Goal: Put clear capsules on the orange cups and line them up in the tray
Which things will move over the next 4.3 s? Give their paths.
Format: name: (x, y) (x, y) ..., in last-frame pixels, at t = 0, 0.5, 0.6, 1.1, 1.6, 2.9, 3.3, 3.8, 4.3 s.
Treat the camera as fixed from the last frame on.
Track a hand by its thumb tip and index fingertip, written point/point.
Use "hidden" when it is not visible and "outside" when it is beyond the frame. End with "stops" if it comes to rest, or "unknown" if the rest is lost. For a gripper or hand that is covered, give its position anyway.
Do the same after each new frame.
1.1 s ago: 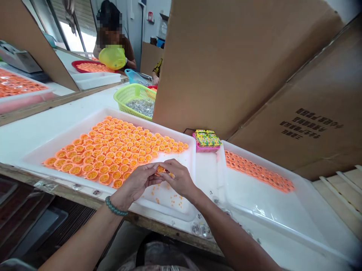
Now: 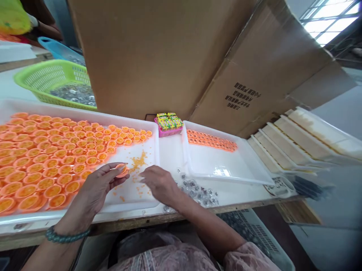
orange cup: (122, 172) (132, 171) (135, 174) (136, 171) (129, 172) (132, 171) (130, 170) (126, 167) (127, 170)
clear capsule: hidden hidden hidden hidden (143, 167) (133, 170) (137, 170) (142, 175) (140, 175)
left hand: (125, 167)/(124, 165) (136, 168)/(133, 166) (137, 168)/(133, 166) (137, 169)/(136, 166) (130, 166)/(135, 166) (132, 169)/(136, 163) (129, 167)/(133, 166) (130, 163)/(131, 157) (132, 164)/(131, 160)
right hand: (147, 179)/(142, 177) (178, 175)/(173, 169) (177, 174)/(174, 171) (164, 166)/(162, 160) (148, 166)/(148, 160) (136, 167)/(134, 166) (140, 166)/(141, 166) (146, 169)/(147, 168) (147, 174)/(145, 171)

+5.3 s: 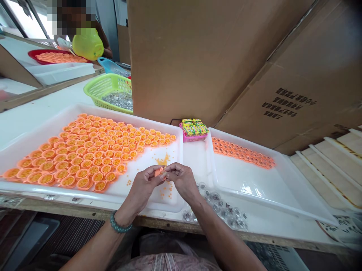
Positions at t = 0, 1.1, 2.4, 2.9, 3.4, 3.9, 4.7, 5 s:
orange cup: (159, 173) (230, 173) (226, 172) stops
clear capsule: (161, 172) (230, 171) (226, 171) stops
orange cup: hidden (126, 168) (136, 172) (151, 171) (157, 175) (155, 177) (158, 175) (157, 174)
left hand: (167, 174)/(167, 168) (125, 171)/(125, 170) (137, 179)/(136, 170) (158, 169)/(155, 164) (154, 167)/(158, 168) (159, 169)/(158, 171) (159, 169)/(161, 170) (158, 168)/(160, 167)
right hand: (164, 174)/(164, 172) (230, 162)/(238, 166) (195, 193)/(191, 187) (198, 191)/(195, 184) (196, 193)/(191, 193) (196, 186)/(197, 182) (180, 171)/(180, 170) (173, 170)/(174, 164)

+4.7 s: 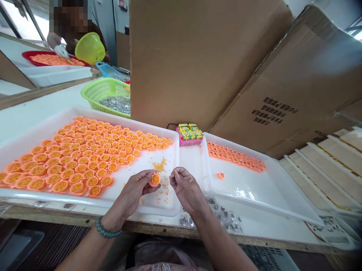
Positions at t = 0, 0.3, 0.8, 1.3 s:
clear capsule: (172, 176) (166, 173) (165, 174) (159, 175)
left hand: (156, 173)/(158, 174) (155, 172)/(157, 170) (153, 172)/(155, 169) (150, 171)/(152, 168)
right hand: (177, 175)/(177, 173) (170, 174)/(171, 167) (168, 173)/(170, 169) (163, 172)/(165, 170)

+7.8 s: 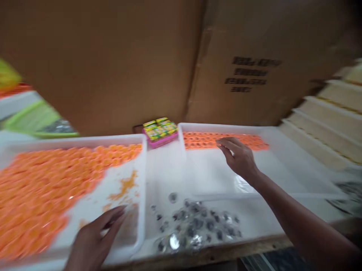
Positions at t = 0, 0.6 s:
left hand: (125, 221)/(125, 215) outside/(10, 233)
right hand: (219, 147)/(213, 142) (80, 193)/(80, 189)

